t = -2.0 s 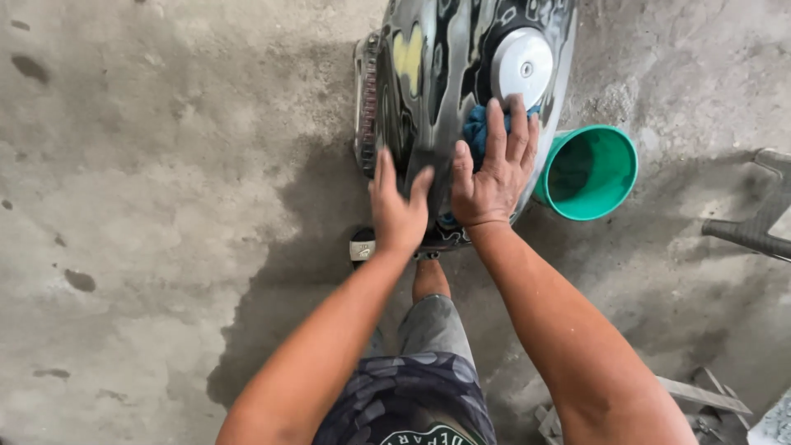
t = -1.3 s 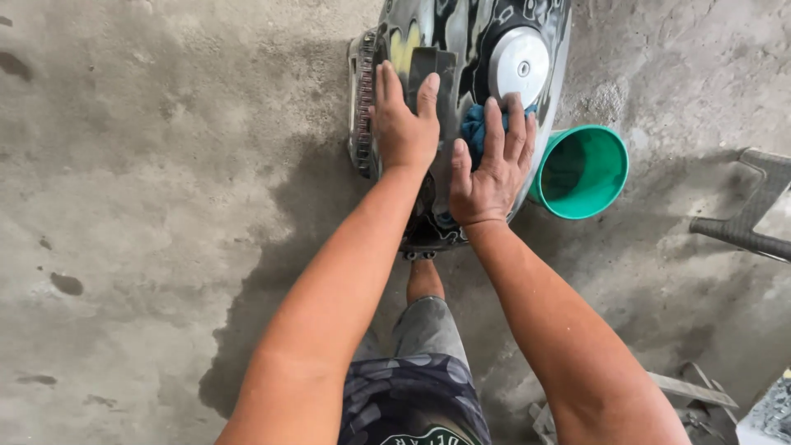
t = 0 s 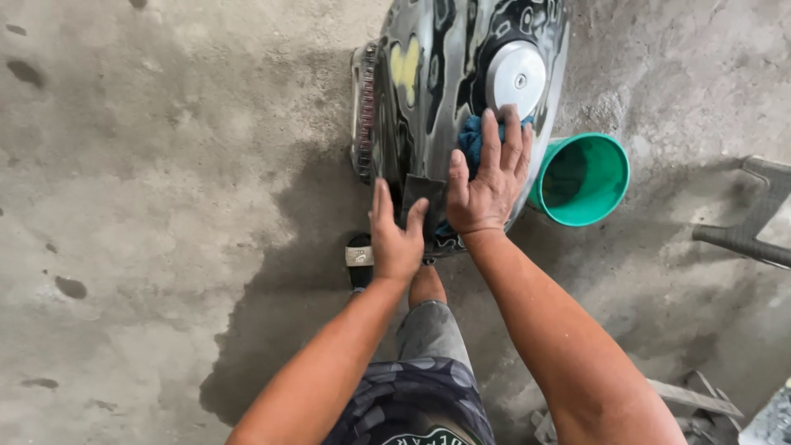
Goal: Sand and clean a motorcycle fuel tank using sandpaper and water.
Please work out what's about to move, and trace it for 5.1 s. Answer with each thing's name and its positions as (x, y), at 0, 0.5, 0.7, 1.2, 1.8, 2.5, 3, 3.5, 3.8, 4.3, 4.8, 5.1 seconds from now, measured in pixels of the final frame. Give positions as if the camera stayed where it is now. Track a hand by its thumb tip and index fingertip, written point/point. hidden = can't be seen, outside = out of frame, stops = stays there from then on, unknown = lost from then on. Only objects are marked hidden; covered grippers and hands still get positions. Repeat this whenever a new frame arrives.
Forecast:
dark sandpaper sheet: (420, 203) (416, 194) (421, 112) (426, 101) (427, 82) (417, 213) (411, 189) (400, 167) (375, 217) (305, 242) (330, 239) (342, 245)
blue cloth rag: (481, 137) (480, 134) (477, 137) (477, 136) (476, 137) (473, 132) (472, 130) (473, 131) (462, 128) (375, 210) (407, 162) (418, 243)
left hand: (426, 192)/(385, 168) (421, 181)/(383, 159) (426, 108)/(382, 91) (431, 105)/(382, 84) (433, 83)/(379, 66) (425, 203)/(382, 175) (419, 187)/(381, 159) (405, 166)/(382, 153) (370, 203)/(359, 213) (306, 237)/(302, 245) (326, 233)/(321, 236) (340, 235)/(334, 240)
right hand: (456, 154)/(489, 113) (454, 154)/(487, 113) (452, 153)/(485, 113) (452, 152)/(484, 112) (450, 153)/(484, 113) (448, 148)/(481, 107) (449, 147)/(481, 106) (452, 147)/(481, 106) (440, 138)/(468, 100) (375, 249)/(358, 230) (410, 198)/(389, 171) (422, 267)/(410, 239)

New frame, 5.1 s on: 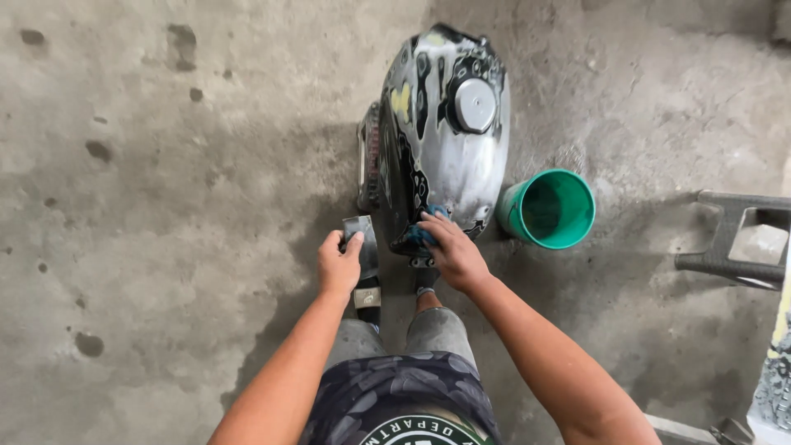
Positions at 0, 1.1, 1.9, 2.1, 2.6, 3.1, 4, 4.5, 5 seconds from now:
dark sandpaper sheet: (361, 244) (501, 296) (516, 235) (504, 229) (457, 210) hidden hidden (466, 215) (486, 206)
blue cloth rag: (425, 227) (507, 313) (565, 248) (538, 225) hidden hidden hidden (480, 215) (503, 212)
left hand: (359, 234)/(354, 241) (494, 305)/(502, 284) (515, 246)/(516, 237) (503, 234)/(505, 228) (457, 210)/(455, 209) (420, 228)/(414, 235) (442, 211)/(437, 213) (462, 223)/(464, 224) (431, 225)/(427, 221)
right hand: (431, 249)/(418, 224) (523, 302)/(515, 285) (572, 250)/(573, 237) (550, 242)/(561, 232) (480, 220)/(486, 212) (441, 235)/(443, 230) (449, 220)/(457, 216) (481, 213)/(483, 215) (444, 234)/(446, 229)

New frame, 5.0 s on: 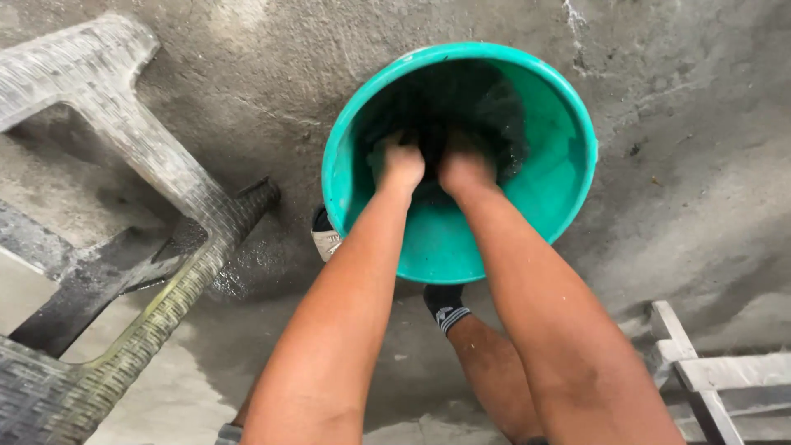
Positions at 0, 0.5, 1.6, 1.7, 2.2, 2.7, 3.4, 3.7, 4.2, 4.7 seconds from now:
dark sandpaper sheet: (490, 150) (541, 155) hidden hidden hidden hidden hidden hidden hidden outside
blue cloth rag: (516, 212) (589, 255) hidden hidden hidden hidden hidden hidden hidden hidden
left hand: (413, 143)/(407, 129) (504, 208)/(525, 179) unknown
right hand: (448, 147)/(454, 129) (649, 349)/(700, 282) unknown

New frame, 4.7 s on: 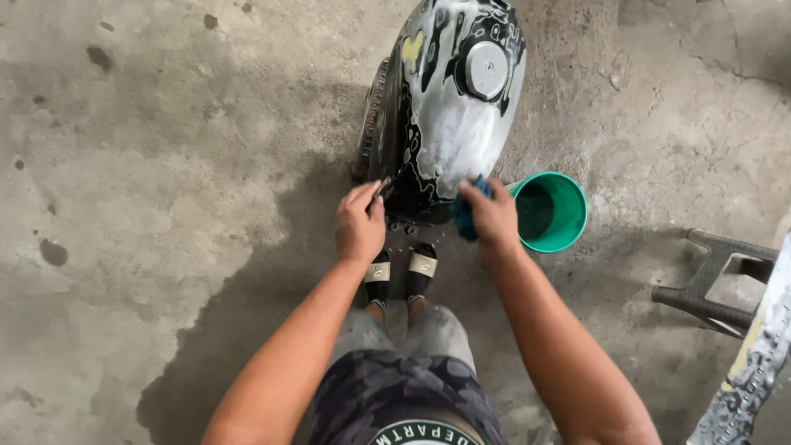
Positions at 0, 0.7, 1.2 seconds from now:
dark sandpaper sheet: (381, 192) (400, 132) (400, 114)
blue cloth rag: (468, 210) (443, 122) (426, 151)
left hand: (379, 199)/(378, 181) (422, 148)/(415, 115) (410, 136)/(404, 104)
right hand: (462, 186)/(467, 182) (439, 131)/(442, 108) (418, 159)/(418, 144)

